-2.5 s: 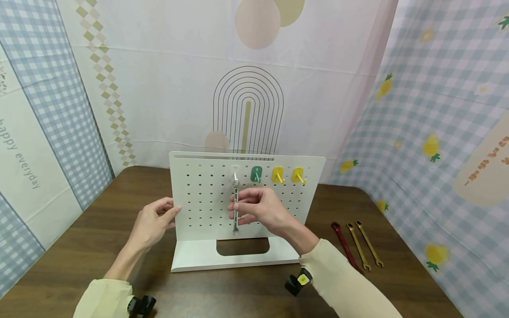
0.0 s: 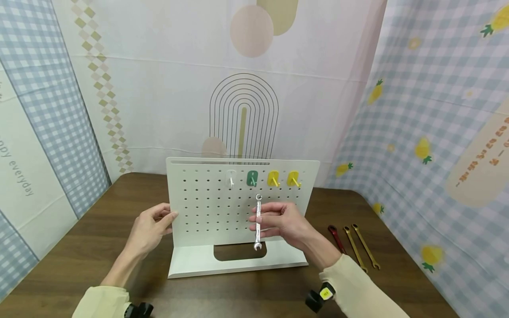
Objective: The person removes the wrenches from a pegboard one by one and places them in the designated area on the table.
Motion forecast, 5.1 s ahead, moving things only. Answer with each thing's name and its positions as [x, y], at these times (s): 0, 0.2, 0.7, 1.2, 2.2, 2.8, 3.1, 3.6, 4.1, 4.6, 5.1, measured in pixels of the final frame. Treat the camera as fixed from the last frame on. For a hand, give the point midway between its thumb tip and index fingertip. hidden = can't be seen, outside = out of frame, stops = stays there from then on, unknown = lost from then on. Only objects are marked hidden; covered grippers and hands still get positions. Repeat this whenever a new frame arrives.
silver combination wrench: [258, 223] [263, 226] [276, 232] [286, 236] [297, 242] [309, 243] [313, 243] [320, 244] [326, 244] [329, 246] [331, 246]
right hand: [255, 216] [261, 218] [274, 226] [284, 229] [296, 235] [306, 237] [310, 237] [316, 238] [322, 238] [326, 239] [328, 239]

